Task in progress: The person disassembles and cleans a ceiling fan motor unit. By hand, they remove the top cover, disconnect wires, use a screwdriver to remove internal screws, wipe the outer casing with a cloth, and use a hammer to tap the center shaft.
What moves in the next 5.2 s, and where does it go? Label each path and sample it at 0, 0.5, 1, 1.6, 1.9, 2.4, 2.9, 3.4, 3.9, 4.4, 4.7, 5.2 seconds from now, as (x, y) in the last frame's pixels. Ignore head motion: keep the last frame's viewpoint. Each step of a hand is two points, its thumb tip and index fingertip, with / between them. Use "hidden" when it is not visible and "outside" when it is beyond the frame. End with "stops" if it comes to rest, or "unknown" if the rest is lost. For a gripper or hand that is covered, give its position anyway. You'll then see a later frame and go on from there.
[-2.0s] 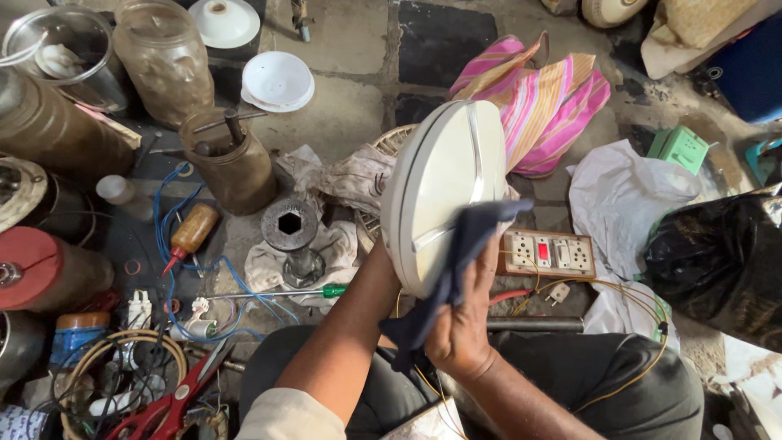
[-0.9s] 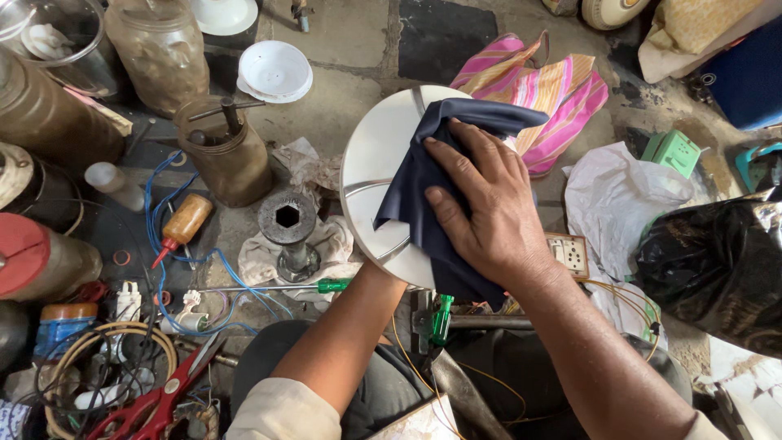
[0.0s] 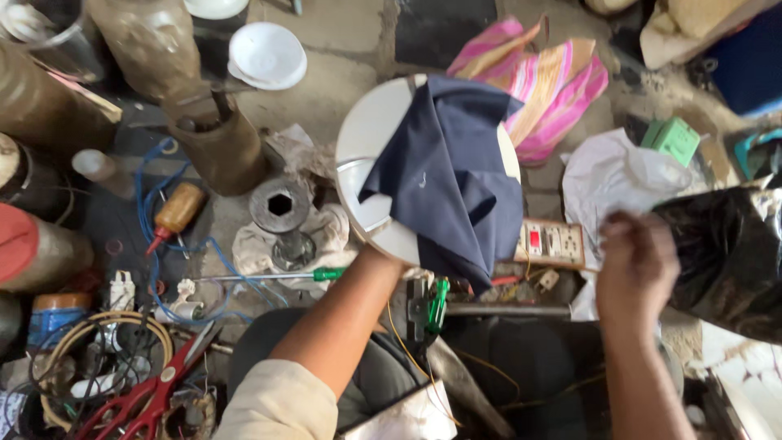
cream ceiling fan motor: (425, 171) (421, 175) (417, 175) (425, 176) (424, 171) (423, 173) (422, 178) (428, 172) (443, 175) (451, 158) (418, 180) (423, 171)
dark blue cloth: (446, 181) (441, 184) (440, 178) (444, 185) (446, 179) (446, 181) (444, 185) (449, 181) (493, 187) (464, 263) (436, 278) (436, 278)
metal hammer: (470, 310) (464, 313) (573, 315) (517, 179) (548, 163) (517, 181) (512, 193) (512, 187) (532, 235) (529, 309) (492, 324) (491, 325)
left hand: (429, 175)/(454, 150) (428, 164)/(453, 143) (431, 160)/(458, 143) (432, 164)/(461, 150) (428, 162)/(459, 150) (426, 161)/(458, 149) (426, 159)/(459, 149) (427, 157)/(463, 150) (437, 141)/(480, 136) (404, 113)/(414, 107) (448, 141)/(421, 100) (454, 153)/(439, 134)
right hand: (609, 235)/(602, 223) (479, 318)/(473, 295) (590, 334)/(590, 312) (523, 205)/(515, 210) (541, 202)/(526, 199) (534, 201)/(521, 205) (526, 210)/(513, 211) (524, 210)/(514, 219) (496, 238)/(499, 241) (519, 332)/(532, 309) (497, 337)/(499, 319) (487, 336)/(493, 319)

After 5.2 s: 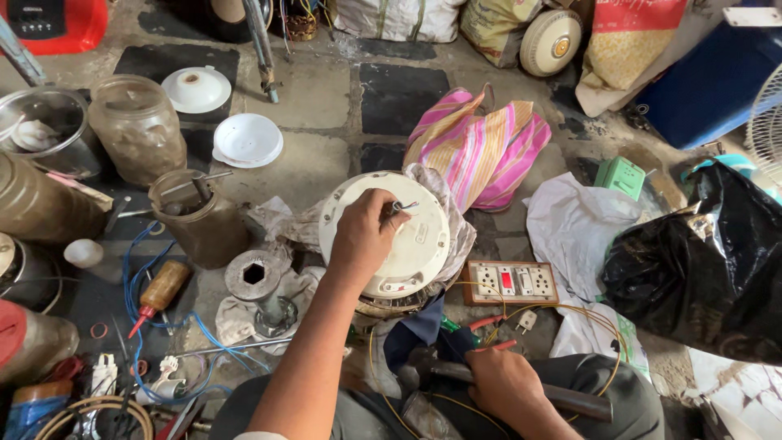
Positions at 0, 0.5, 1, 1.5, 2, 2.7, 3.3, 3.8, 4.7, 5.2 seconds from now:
cream ceiling fan motor: (385, 235) (386, 234) (371, 229) (375, 236) (341, 214) (383, 227) (382, 208) (379, 226) (381, 231) (392, 224)
dark blue cloth: (415, 336) (415, 336) (415, 336) (415, 336) (415, 336) (415, 336) (415, 336) (534, 348) (415, 163) (423, 228)
metal hammer: (470, 376) (474, 375) hidden hidden hidden (418, 377) (436, 379) stops
left hand: (410, 216)/(396, 201) (413, 211)/(401, 197) (389, 217)/(330, 173) (380, 228)/(331, 187) (363, 202)/(316, 176) (401, 207)/(342, 171) (344, 180)/(358, 156) (369, 203)/(397, 175) (377, 211)/(407, 188) (376, 188)/(398, 169)
right hand: (473, 390)/(476, 371) (469, 389)/(471, 367) (510, 351)/(507, 345) outside outside (425, 405)/(422, 347) (441, 368)/(457, 358) (591, 303)/(572, 294) (416, 198)/(431, 148) (453, 213)/(438, 179)

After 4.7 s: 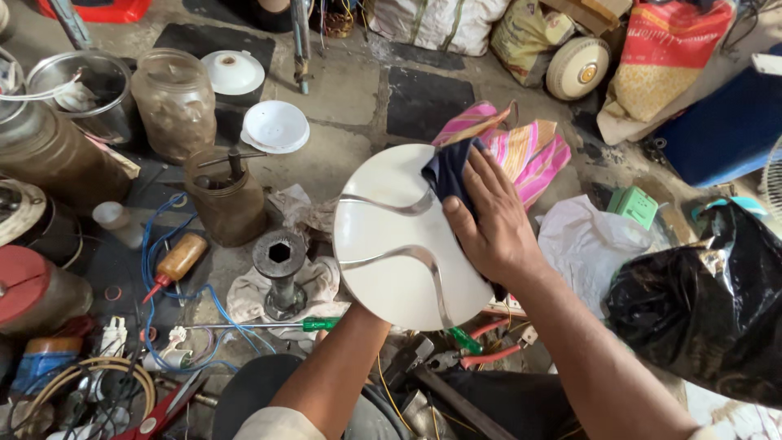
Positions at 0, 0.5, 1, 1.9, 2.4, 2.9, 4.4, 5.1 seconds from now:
dark blue cloth: (455, 177) (461, 238) (451, 311) (464, 294) stops
green-handled screwdriver with yellow shaft: (458, 335) (458, 335) (458, 335) (458, 335) (475, 346) (542, 320) (505, 189) (500, 189)
stained whitish rag: (320, 220) (320, 220) (320, 220) (462, 206) (453, 193) stops
left hand: (402, 218)/(432, 200) (406, 196)/(425, 181) (432, 209)/(411, 178) (444, 195)/(436, 214) (401, 185)/(389, 174) (387, 196)/(365, 196) (389, 197)/(370, 192) (390, 199)/(372, 195)
right hand: (446, 210)/(463, 165) (480, 227)/(465, 194) (477, 246)/(447, 238) (468, 244)/(463, 253) (489, 321)/(488, 315) (557, 334)/(560, 314) (504, 178)/(514, 139) (500, 182)/(514, 140)

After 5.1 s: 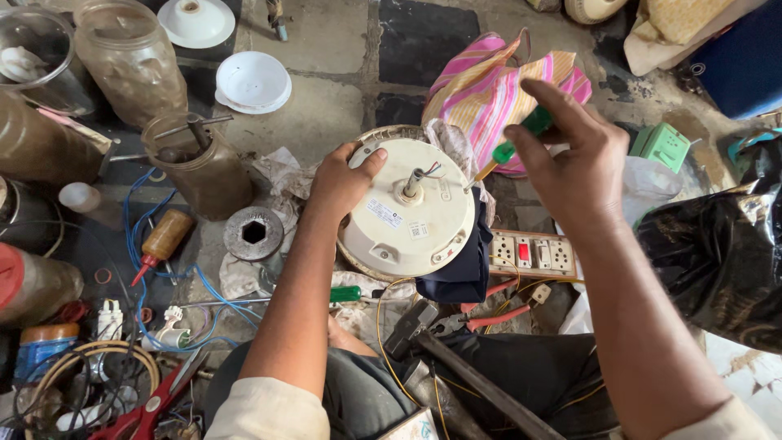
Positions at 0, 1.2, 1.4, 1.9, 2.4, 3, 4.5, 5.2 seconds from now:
cream ceiling fan motor: (404, 207) (408, 205) (406, 204) (408, 203) (406, 192) (414, 187) (401, 190) (401, 191)
green-handled screwdriver with yellow shaft: (505, 152) (504, 151) (506, 148) (537, 143) (561, 134) (531, 131) (498, 133) (582, 136)
left hand: (384, 154)/(365, 149) (387, 152)/(367, 146) (385, 150)/(366, 146) (376, 180)/(341, 162) (366, 175)/(330, 160) (390, 165)/(346, 133) (367, 148)/(344, 143) (361, 154)/(332, 116)
right hand: (512, 130)/(531, 74) (521, 136)/(548, 69) (524, 135)/(555, 72) (559, 131)/(614, 75) (570, 131)/(629, 81) (534, 125)/(578, 63) (500, 125)/(513, 75) (606, 110)/(651, 89)

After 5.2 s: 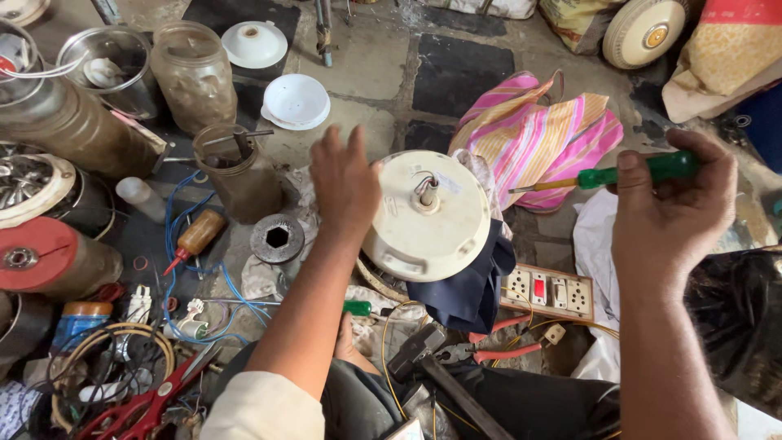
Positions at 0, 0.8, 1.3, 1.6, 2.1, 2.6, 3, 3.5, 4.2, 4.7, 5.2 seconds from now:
green-handled screwdriver with yellow shaft: (593, 178) (551, 188) (511, 301) (585, 215) (517, 211) (514, 210) (507, 215) (498, 226) (505, 217) (499, 223) (496, 212)
left hand: (389, 178)/(366, 141) (461, 200)/(425, 191) (387, 182)/(363, 163) (394, 182)/(362, 173) (397, 181)/(369, 168) stops
right hand: (621, 157)/(665, 142) (563, 147)/(588, 117) (481, 245)/(489, 232) (628, 197)/(637, 179) (527, 199)/(565, 151) (525, 201)/(557, 147) (522, 208)/(547, 154) (507, 224)/(533, 175) (518, 211)/(545, 158) (500, 208)/(533, 173) (499, 207)/(517, 160)

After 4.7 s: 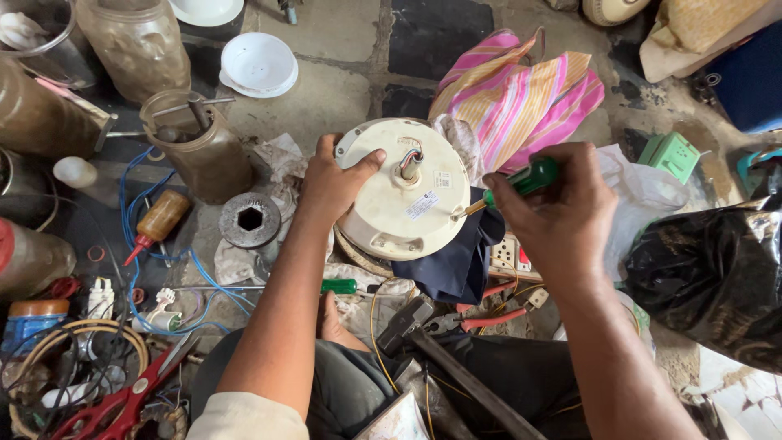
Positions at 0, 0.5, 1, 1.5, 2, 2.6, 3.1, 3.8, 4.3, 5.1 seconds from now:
green-handled screwdriver with yellow shaft: (494, 197) (492, 186) (492, 195) (493, 199) (488, 198) (500, 199) (496, 195) (527, 194) (554, 202) (498, 226)
left hand: (381, 154)/(350, 141) (380, 152)/(347, 139) (379, 153)/(346, 141) (379, 152)/(346, 140) (378, 151)/(344, 141) (380, 153)/(346, 141) (378, 148)/(345, 138) (400, 175)/(374, 140) (440, 167)/(418, 154) (450, 164)/(412, 148)
right hand: (496, 181)/(532, 141) (495, 180)/(517, 126) (497, 184)/(521, 136) (496, 186)/(521, 136) (489, 191)/(521, 148) (521, 196)/(528, 143) (512, 187)/(528, 133) (553, 186)/(593, 139) (581, 189)/(627, 149) (490, 160)/(487, 156)

